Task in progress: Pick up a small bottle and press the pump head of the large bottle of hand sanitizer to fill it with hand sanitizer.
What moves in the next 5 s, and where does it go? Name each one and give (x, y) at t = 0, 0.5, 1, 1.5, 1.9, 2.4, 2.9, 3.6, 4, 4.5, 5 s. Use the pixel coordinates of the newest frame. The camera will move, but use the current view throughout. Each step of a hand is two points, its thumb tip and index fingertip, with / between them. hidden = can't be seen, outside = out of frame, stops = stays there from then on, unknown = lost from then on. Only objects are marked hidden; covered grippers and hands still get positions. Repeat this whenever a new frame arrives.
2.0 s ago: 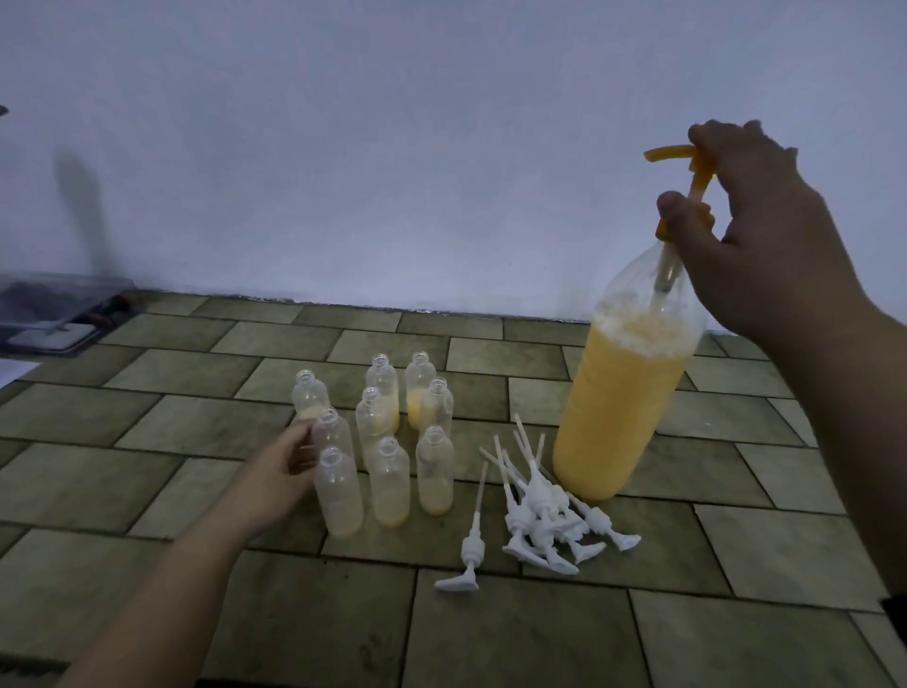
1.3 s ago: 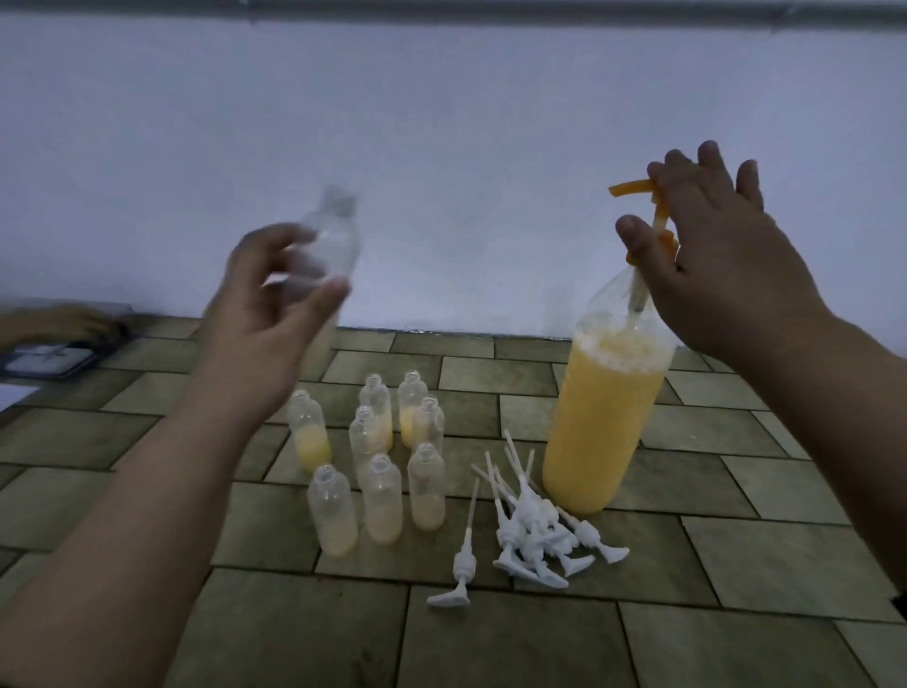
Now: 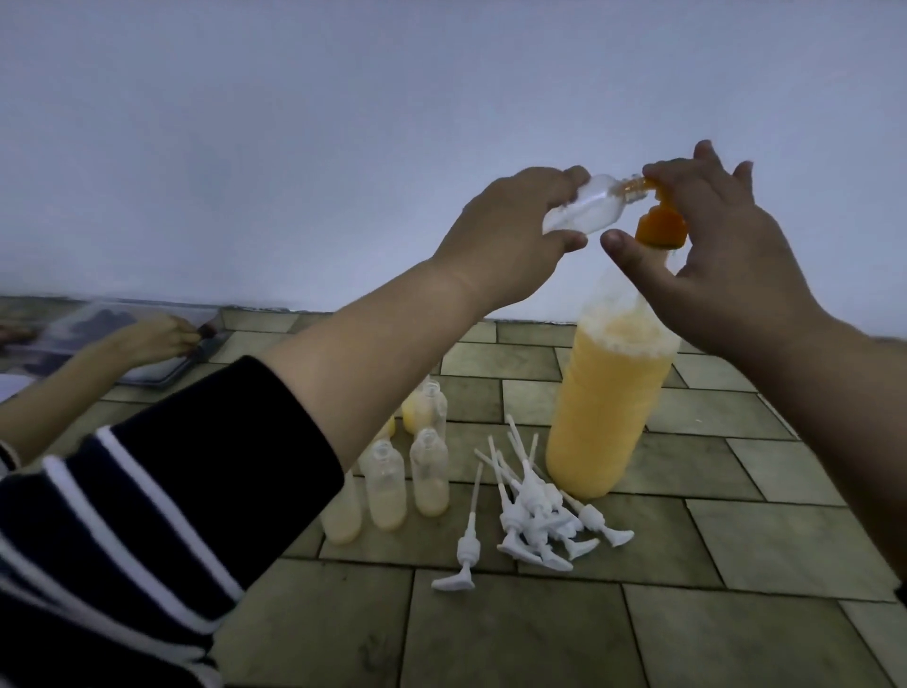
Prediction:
small clear plastic bottle: (574, 213) (578, 205) (579, 203) (580, 197) (584, 201) (590, 205) (586, 204) (591, 179) (590, 194) (586, 197) (542, 194)
orange pump head of the large sanitizer bottle: (666, 189) (668, 188) (666, 183) (664, 182) (670, 186) (674, 188) (671, 184) (678, 162) (675, 176) (677, 173) (675, 160)
left hand: (583, 224)/(584, 168) (582, 214)/(587, 169) (579, 218)/(593, 173) (572, 210)/(592, 163) (574, 217)/(592, 174) (577, 216)/(602, 172) (573, 219)/(597, 161) (572, 192)/(600, 135) (572, 204)/(603, 141) (581, 216)/(597, 161) (552, 220)/(546, 163)
right hand: (606, 229)/(645, 169) (642, 196)/(652, 169) (633, 201)/(655, 164) (640, 201)/(654, 162) (656, 197)/(662, 165) (645, 212)/(667, 171) (662, 195)/(663, 166) (661, 166)/(664, 143) (663, 179)/(661, 153) (652, 190)/(661, 151) (654, 180)/(661, 132)

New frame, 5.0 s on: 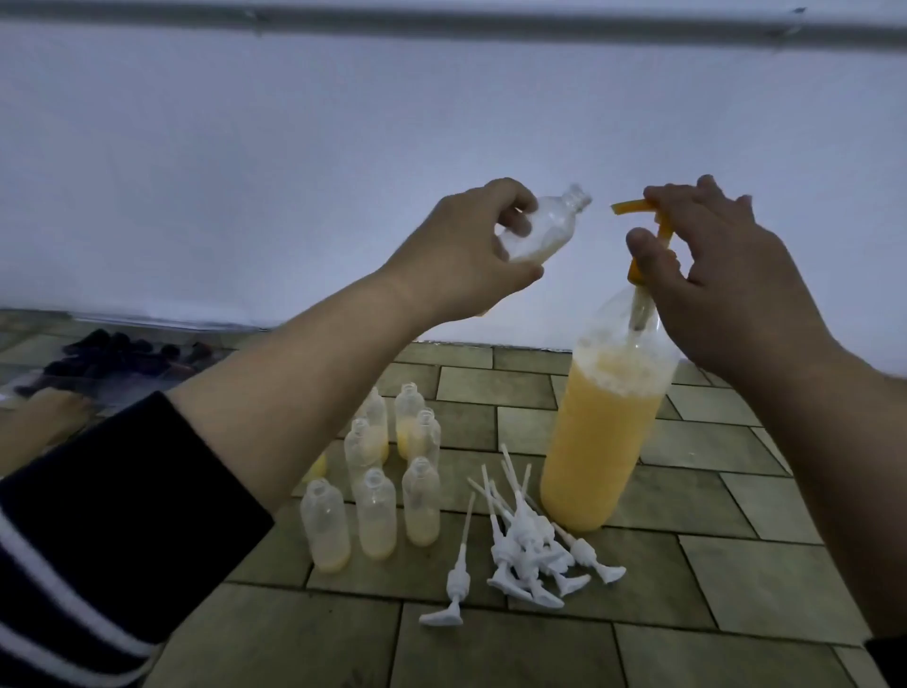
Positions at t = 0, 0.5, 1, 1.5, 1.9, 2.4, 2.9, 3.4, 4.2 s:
small clear plastic bottle: (533, 238) (282, 375) (274, 481) (289, 480) (279, 468) (279, 468) hidden hidden hidden
small clear plastic bottle: (326, 526) (326, 526) (326, 526) (326, 526) (326, 526) (310, 505) (548, 257) (573, 235) (580, 240)
orange pump head of the large sanitizer bottle: (660, 209) (655, 210) (656, 210) (656, 209) (656, 210) (653, 209) (657, 212) (651, 211) (657, 228)
left hand: (544, 261)/(539, 206) (303, 373)/(299, 339) (298, 478)/(281, 448) (307, 490)/(293, 449) (295, 510)/(282, 493) (336, 499)/(315, 484) (553, 273)/(539, 233) (579, 255)/(569, 209) (578, 256)/(579, 217)
right hand: (641, 227)/(648, 181) (636, 236)/(652, 190) (642, 234)/(654, 191) (643, 235)/(654, 190) (642, 234)/(652, 191) (635, 227)/(644, 186) (642, 230)/(649, 195) (627, 235)/(638, 196) (627, 252)/(650, 214)

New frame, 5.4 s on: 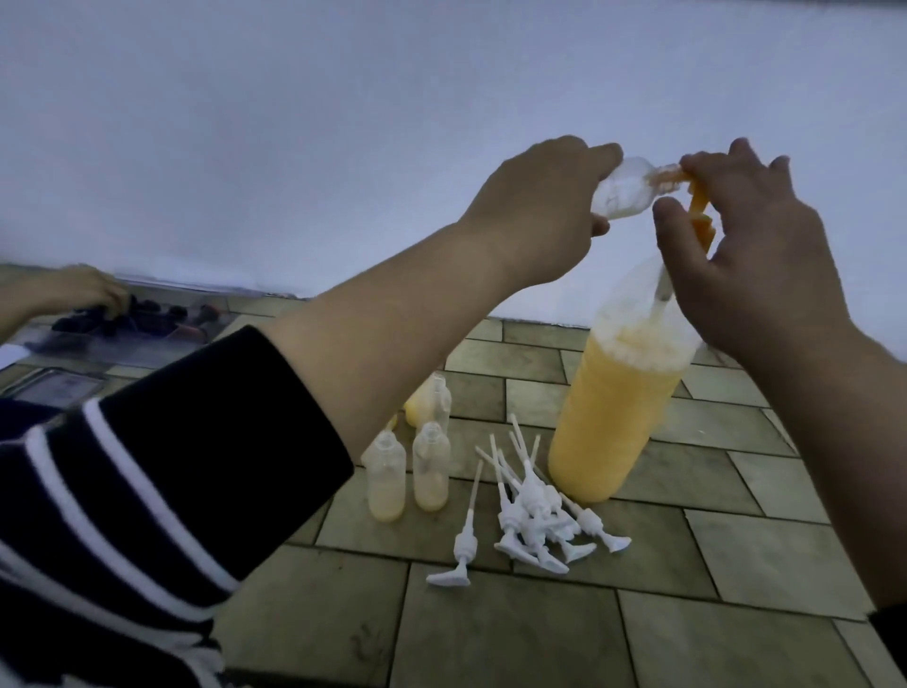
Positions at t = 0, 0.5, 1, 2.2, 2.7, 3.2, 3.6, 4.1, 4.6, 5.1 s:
small clear plastic bottle: (609, 193) (616, 191) (615, 191) (621, 204) (619, 207) (617, 209) (624, 201) (603, 190) (300, 376) (311, 488)
orange pump head of the large sanitizer bottle: (696, 177) (703, 181) (700, 178) (703, 189) (702, 191) (700, 192) (707, 184) (720, 161) (706, 169) (704, 167)
left hand: (597, 197)/(610, 151) (600, 190)/(619, 144) (599, 193)/(620, 141) (596, 214)/(629, 150) (591, 224)/(628, 156) (590, 226)/(626, 161) (594, 219)/(632, 150) (586, 212)/(604, 157) (330, 385)/(304, 336) (335, 493)/(307, 449)
right hand: (670, 196)/(692, 155) (679, 192)/(691, 156) (679, 189)/(694, 154) (683, 211)/(693, 170) (683, 206)/(691, 174) (679, 208)/(689, 177) (685, 201)/(696, 169) (701, 144)/(704, 119) (700, 185)/(708, 150) (697, 183)/(708, 148)

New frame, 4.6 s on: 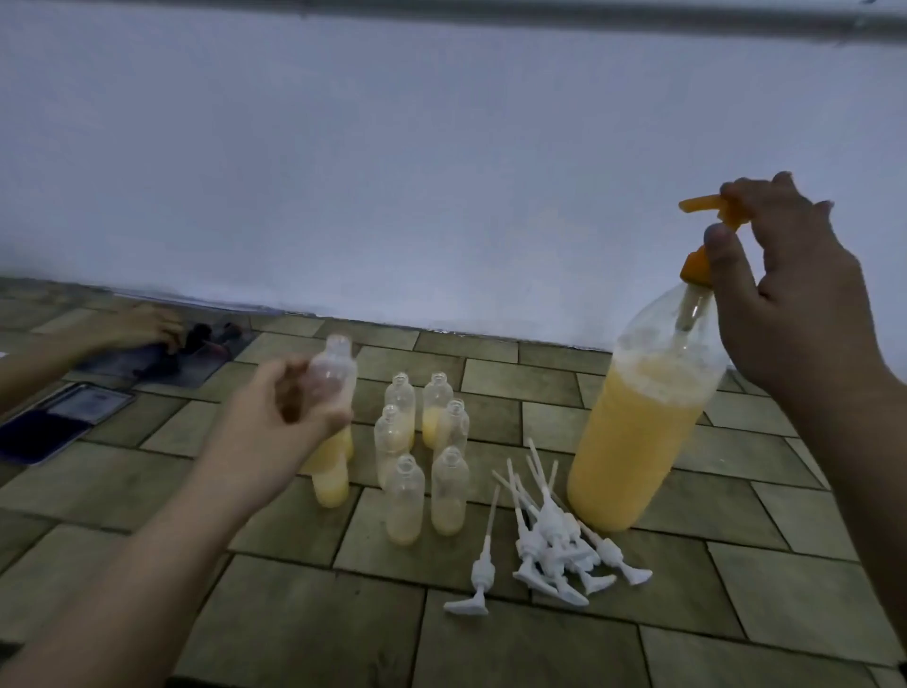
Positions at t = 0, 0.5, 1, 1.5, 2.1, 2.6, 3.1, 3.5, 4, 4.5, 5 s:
small clear plastic bottle: (329, 401) (332, 510) hidden hidden (362, 524) stops
small clear plastic bottle: (404, 499) (404, 499) (404, 499) (402, 493) (534, 278) (619, 241) (637, 244) (633, 233) (631, 234) (637, 231) (644, 230)
left hand: (355, 410)/(331, 361) (354, 516)/(327, 470) (402, 493)/(371, 452) (417, 503)/(389, 483) (565, 222)/(548, 240) (643, 256)/(628, 220) (631, 267)/(650, 227) (639, 253)/(646, 196) (643, 252)/(649, 198) (650, 244)/(652, 188) (657, 239)/(667, 178)
right hand: (722, 223)/(729, 188) (720, 222)/(729, 187) (714, 224)/(726, 184) (719, 213)/(730, 176) (720, 219)/(715, 184) (709, 217)/(717, 178) (723, 233)/(725, 199) (715, 221)/(709, 195) (711, 220)/(710, 194) (690, 225)/(710, 191) (705, 223)/(720, 191)

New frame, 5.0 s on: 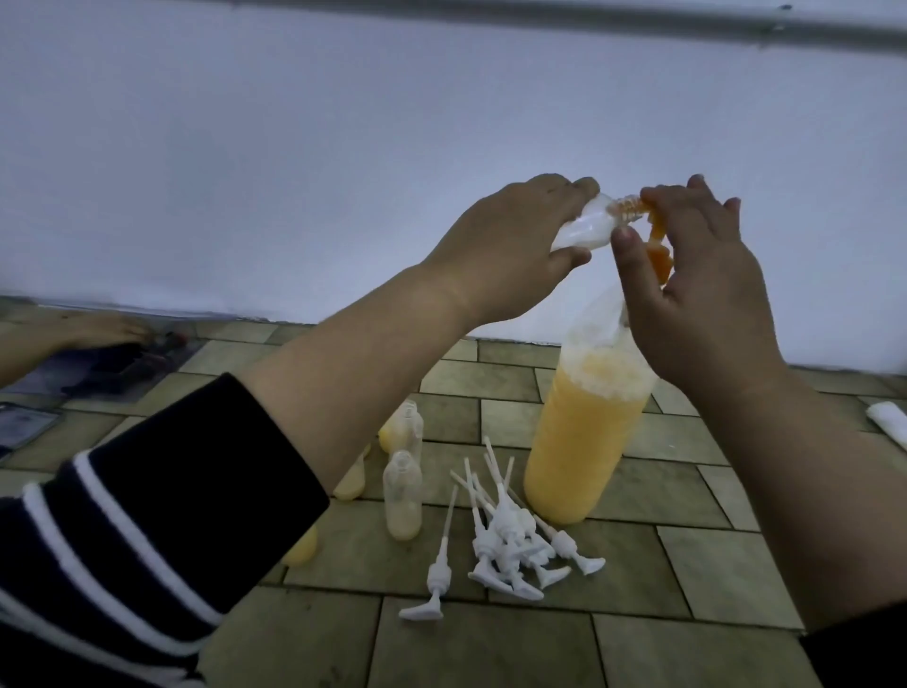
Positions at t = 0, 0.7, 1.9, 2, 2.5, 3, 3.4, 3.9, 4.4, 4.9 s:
small clear plastic bottle: (577, 228) (569, 242) (570, 229) (571, 225) (571, 223) (575, 223) (572, 230) (572, 233) (566, 228) (486, 254)
orange pump head of the large sanitizer bottle: (653, 209) (635, 224) (634, 210) (635, 204) (633, 202) (638, 200) (636, 208) (639, 216) (637, 199) (642, 199)
left hand: (589, 237)/(597, 177) (577, 257)/(581, 213) (574, 242)/(582, 193) (576, 237)/(583, 188) (573, 234)/(584, 183) (578, 234)/(589, 179) (575, 242)/(584, 196) (577, 245)/(581, 204) (577, 250)/(574, 200) (507, 251)/(507, 213)
right hand: (629, 221)/(646, 189) (644, 233)/(636, 209) (645, 212)/(638, 191) (647, 203)/(640, 190) (642, 204)/(634, 187) (650, 200)/(634, 187) (638, 213)/(634, 192) (624, 224)/(634, 197) (647, 204)/(641, 183) (651, 210)/(637, 182)

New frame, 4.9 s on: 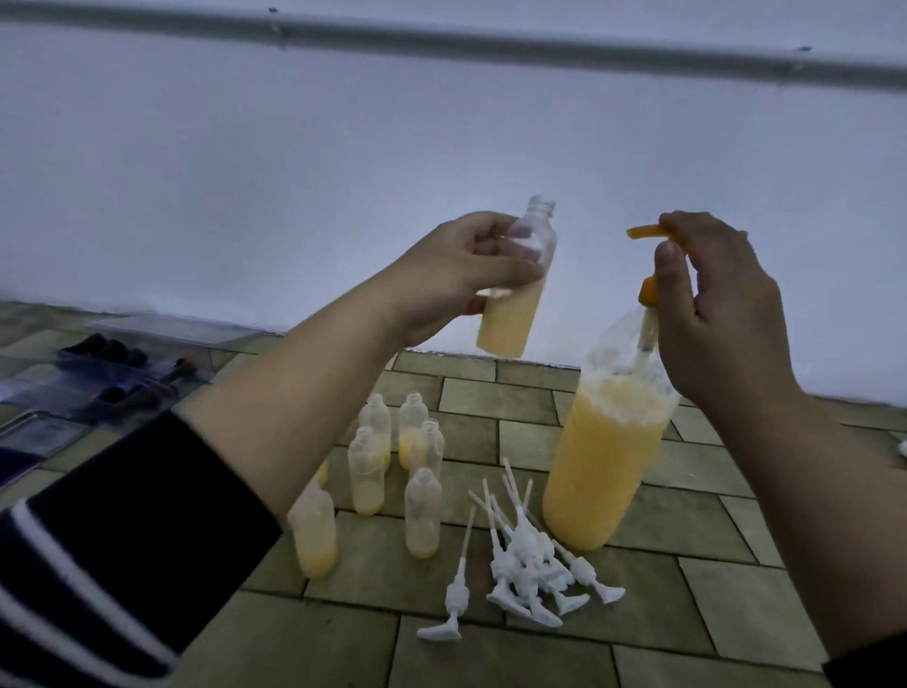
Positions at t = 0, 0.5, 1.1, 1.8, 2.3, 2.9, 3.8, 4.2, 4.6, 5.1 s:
small clear plastic bottle: (516, 279) (352, 470) (373, 510) (373, 522) stops
small clear plastic bottle: (366, 471) (366, 471) (366, 471) (366, 471) (357, 468) (350, 371) (586, 269) (589, 255) (594, 267) (597, 255)
orange pump head of the large sanitizer bottle: (666, 231) (659, 233) (660, 232) (660, 232) (660, 231) (660, 230) (669, 232) (667, 232) (666, 251) (665, 234)
left hand: (535, 277)/(535, 241) (379, 474)/(365, 424) (396, 506)/(382, 458) (339, 407)/(343, 376) (365, 474)/(385, 427) (368, 355)/(360, 330) (607, 290)/(583, 254) (603, 275)/(594, 220) (605, 279)/(608, 219) (610, 265)/(610, 220)
right hand: (675, 242)/(661, 215) (689, 233)/(659, 221) (695, 236)/(667, 219) (693, 229)/(661, 219) (684, 234)/(660, 215) (676, 236)/(658, 219) (660, 250)/(658, 219) (651, 248)/(655, 220) (670, 258)/(659, 234) (685, 243)/(660, 230)

